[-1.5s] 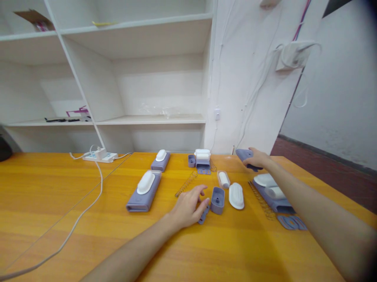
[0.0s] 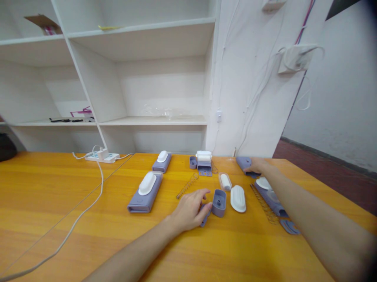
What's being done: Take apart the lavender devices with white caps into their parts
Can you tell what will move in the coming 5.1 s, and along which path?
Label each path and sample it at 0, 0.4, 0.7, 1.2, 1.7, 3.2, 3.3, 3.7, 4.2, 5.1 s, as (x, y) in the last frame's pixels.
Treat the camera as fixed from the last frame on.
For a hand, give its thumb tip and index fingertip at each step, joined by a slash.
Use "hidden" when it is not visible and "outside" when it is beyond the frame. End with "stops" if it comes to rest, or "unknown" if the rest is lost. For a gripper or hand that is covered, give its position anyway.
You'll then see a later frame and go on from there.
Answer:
white oval cap: (238, 198) (238, 198) (238, 198) (238, 198) (238, 198) (235, 200) (236, 196) (239, 179) (245, 163) (230, 168)

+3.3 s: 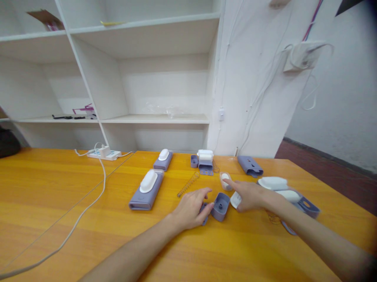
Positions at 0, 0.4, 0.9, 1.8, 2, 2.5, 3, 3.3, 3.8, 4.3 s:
white oval cap: (238, 196) (241, 179) (248, 163) (232, 168) (231, 166) (238, 158) (245, 160) (244, 157) stops

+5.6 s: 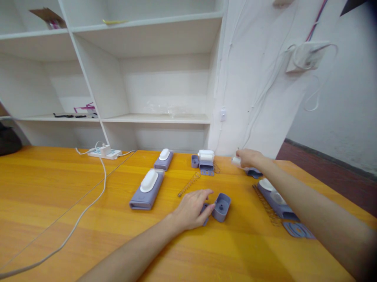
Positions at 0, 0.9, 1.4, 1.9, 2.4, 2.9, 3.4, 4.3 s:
small white roller: (237, 161) (247, 161) (247, 162) stops
right hand: (243, 166)/(238, 160) (248, 158)/(245, 156) (245, 159)/(244, 159) (242, 160)/(248, 155) (243, 161)/(247, 155) (240, 160)/(245, 155) (242, 160)/(247, 155) (244, 160)/(250, 156)

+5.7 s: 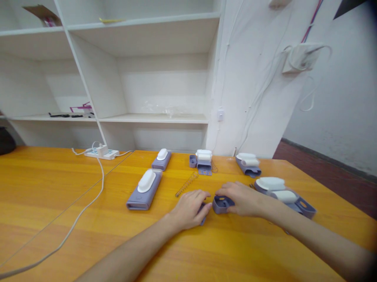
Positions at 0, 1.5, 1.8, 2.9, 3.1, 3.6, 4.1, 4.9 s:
lavender cup-shaped insert: (223, 204) (246, 141) (265, 140) (265, 165) (265, 170) stops
long metal spring: (187, 184) (187, 184) (187, 184) (187, 184) (187, 184) (187, 184) (186, 186) (222, 154)
right hand: (226, 207)/(221, 201) (244, 149)/(251, 131) (259, 145)/(277, 132) unknown

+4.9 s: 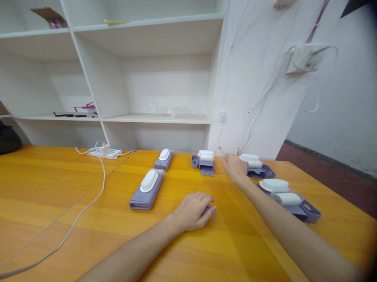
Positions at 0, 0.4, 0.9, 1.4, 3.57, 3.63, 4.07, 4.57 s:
long metal spring: (224, 155) (232, 165) (235, 165) (238, 169) stops
flat lavender plastic plates: (208, 212) (208, 212) (208, 212) (202, 219) (253, 182) (253, 182) (254, 181) (255, 180)
left hand: (214, 211)/(214, 205) (214, 210)/(214, 204) (212, 205)/(213, 200) (197, 183)/(198, 183) (199, 185)/(200, 186) stops
right hand: (224, 158)/(227, 158) (235, 169)/(235, 170) (230, 169)/(231, 168) (208, 222)/(207, 223) (251, 180)/(252, 180) (250, 180)/(252, 180) unknown

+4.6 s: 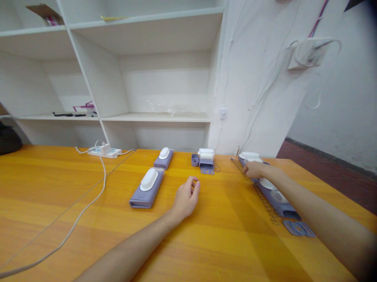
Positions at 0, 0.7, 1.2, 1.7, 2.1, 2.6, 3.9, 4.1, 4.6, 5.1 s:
lavender device with white cap: (147, 188) (147, 188) (147, 188) (147, 188) (147, 188) (152, 187) (203, 184) (202, 185) (194, 184) (191, 184)
clear plastic end cover: (160, 170) (160, 170) (160, 170) (160, 170) (160, 170) (161, 170) (217, 186) (217, 187) (221, 190) (221, 189)
left hand: (199, 184)/(200, 184) (199, 184)/(200, 184) (199, 184)/(200, 184) (199, 185)/(202, 184) (202, 193)/(201, 190) (159, 179)/(147, 172) (204, 198)/(206, 179) (205, 200)/(206, 181) (194, 198)/(194, 174) (188, 182)/(186, 174)
right hand: (247, 174)/(246, 175) (247, 175)/(244, 177) (232, 161)/(230, 159) (202, 191)/(197, 177) (211, 213)/(204, 200) unknown

